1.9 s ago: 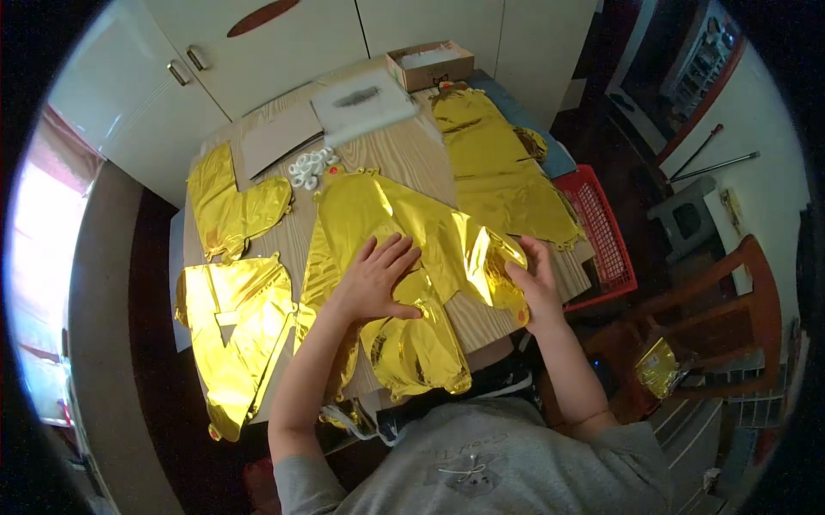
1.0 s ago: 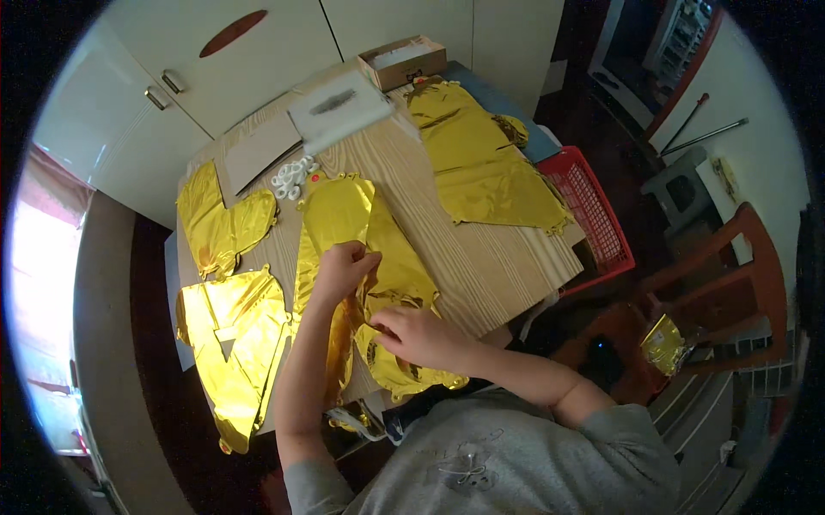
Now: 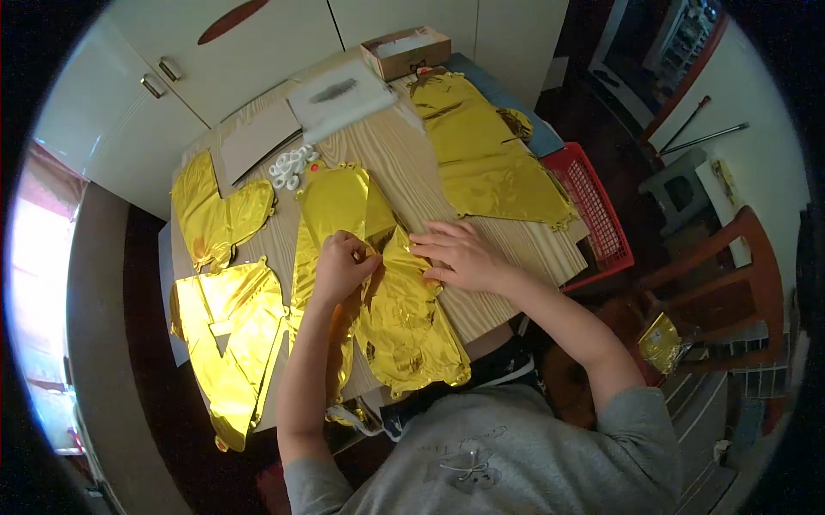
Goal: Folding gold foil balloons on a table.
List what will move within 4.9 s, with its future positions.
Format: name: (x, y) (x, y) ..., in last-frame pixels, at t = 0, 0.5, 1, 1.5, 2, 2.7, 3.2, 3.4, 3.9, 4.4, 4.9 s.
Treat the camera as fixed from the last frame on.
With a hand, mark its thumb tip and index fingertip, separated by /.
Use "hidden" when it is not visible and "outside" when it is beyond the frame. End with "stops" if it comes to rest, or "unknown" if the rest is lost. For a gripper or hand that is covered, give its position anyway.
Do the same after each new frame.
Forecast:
left hand: (377, 258)/(360, 254) (374, 218)/(360, 212) (375, 192)/(366, 200) (376, 195)/(362, 194) (419, 244)/(397, 203) (411, 247)/(374, 178) unknown
right hand: (425, 277)/(415, 249) (428, 283)/(417, 252) (426, 285)/(415, 252) (433, 287)/(419, 259) (435, 287)/(421, 263) (439, 290)/(423, 272) (455, 302)/(437, 289) (451, 280)/(435, 268) (454, 291)/(436, 278) (454, 291)/(437, 280) (458, 296)/(443, 290)

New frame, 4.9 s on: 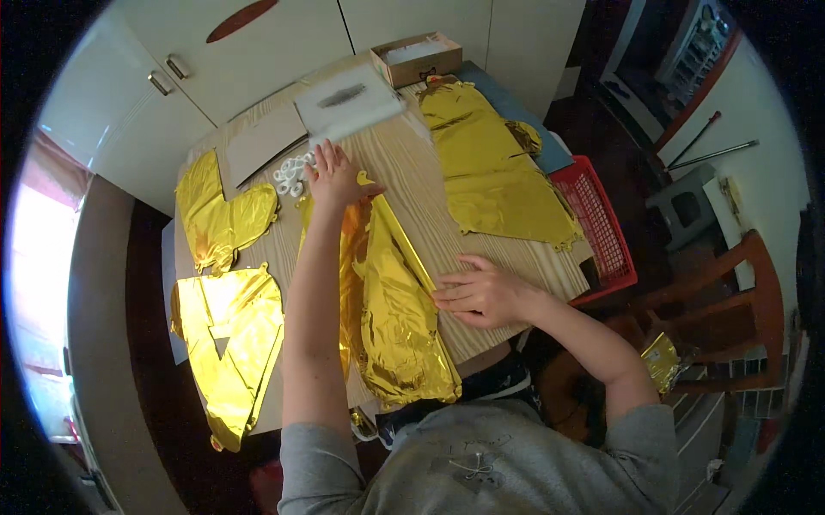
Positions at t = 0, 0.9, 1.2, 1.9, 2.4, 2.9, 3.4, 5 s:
left hand: (380, 193)/(332, 146) (346, 331)/(327, 292) (358, 324)/(340, 285) (348, 336)/(324, 305) (368, 378)/(358, 350) (370, 341)/(367, 316) (371, 341)/(371, 312) (393, 318)/(379, 314)
right hand: (457, 312)/(442, 306) (409, 278)/(405, 225) (408, 279)/(407, 225) (408, 283)/(405, 228) (407, 280)/(404, 227) (408, 278)/(405, 225) (408, 284)/(404, 226) (409, 283)/(392, 249)

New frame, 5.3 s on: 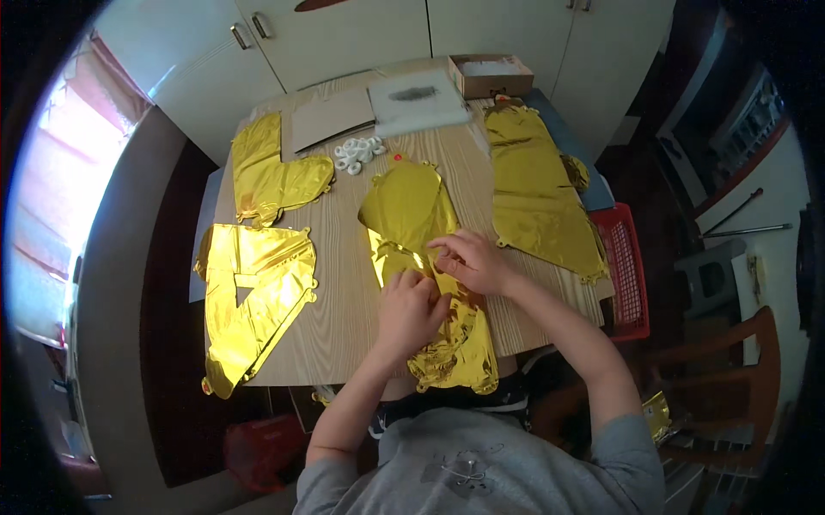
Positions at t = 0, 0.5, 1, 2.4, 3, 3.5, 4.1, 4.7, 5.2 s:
left hand: (444, 298)/(429, 297) (401, 275)/(391, 250) (400, 270)/(383, 231) (399, 270)/(385, 222) unknown
right hand: (436, 267)/(433, 242) (441, 271)/(434, 260) (444, 276)/(436, 273) (448, 276)/(445, 275) (436, 287)/(425, 272) (433, 305)/(416, 293) (435, 306)/(417, 297) stops

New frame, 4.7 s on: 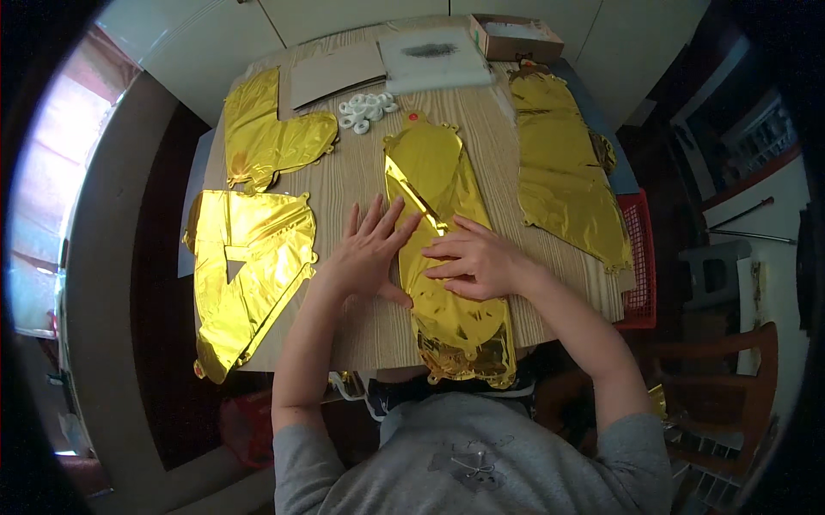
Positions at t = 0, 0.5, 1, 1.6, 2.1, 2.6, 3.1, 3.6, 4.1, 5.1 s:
left hand: (403, 305)/(415, 211) (409, 280)/(396, 197) (413, 260)/(396, 191) (407, 231)/(385, 166) (410, 233)/(399, 173) (409, 234)/(384, 166) (404, 237)/(381, 158) (401, 231)/(383, 157) unknown
right hand: (450, 287)/(433, 276) (450, 287)/(433, 277) (448, 285)/(435, 277) (447, 282)/(435, 276) (448, 283)/(435, 278) (448, 284)/(435, 277) (447, 284)/(437, 278) (415, 266)/(398, 250) (429, 295)/(406, 282) (431, 321)/(405, 309)

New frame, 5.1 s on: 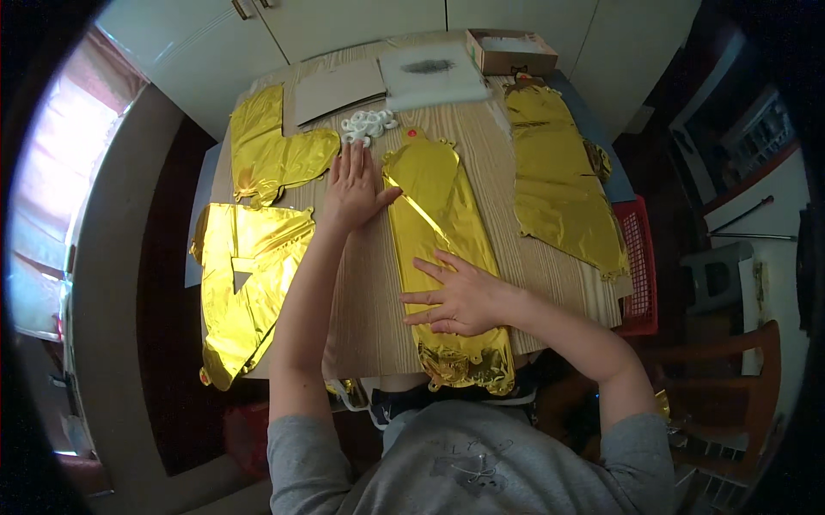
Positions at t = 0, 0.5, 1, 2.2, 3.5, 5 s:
brown cardboard backing card: (339, 89) (339, 89) (339, 89) (339, 89) (339, 89) (396, 98)
right hand: (432, 330)/(407, 319) (431, 330)/(405, 318) (467, 265)/(446, 237) (473, 297)/(459, 253) (453, 164)/(451, 147) (482, 140)/(477, 132)

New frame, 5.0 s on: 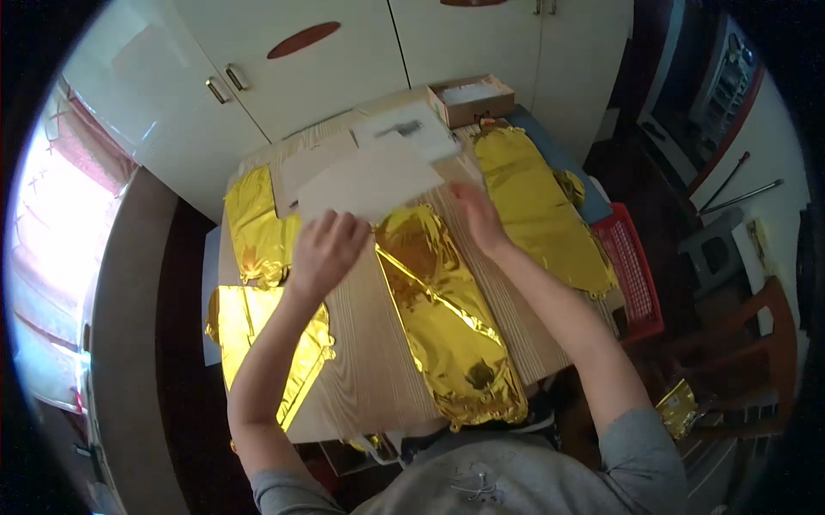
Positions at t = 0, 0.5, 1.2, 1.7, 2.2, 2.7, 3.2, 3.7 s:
brown cardboard backing card: (367, 183) (426, 274) (423, 280) (424, 282) (424, 283) (421, 296) stops
left hand: (350, 235)/(351, 231) (416, 315)/(417, 286) (423, 318)/(436, 297) (423, 319)/(438, 300) (425, 323)/(439, 306) (425, 336)/(440, 321) unknown
right hand: (453, 198)/(448, 189) (469, 276)/(461, 248) (470, 299)/(460, 283) (469, 306)/(459, 292) (469, 308)/(459, 296) (468, 321)/(459, 309) stops

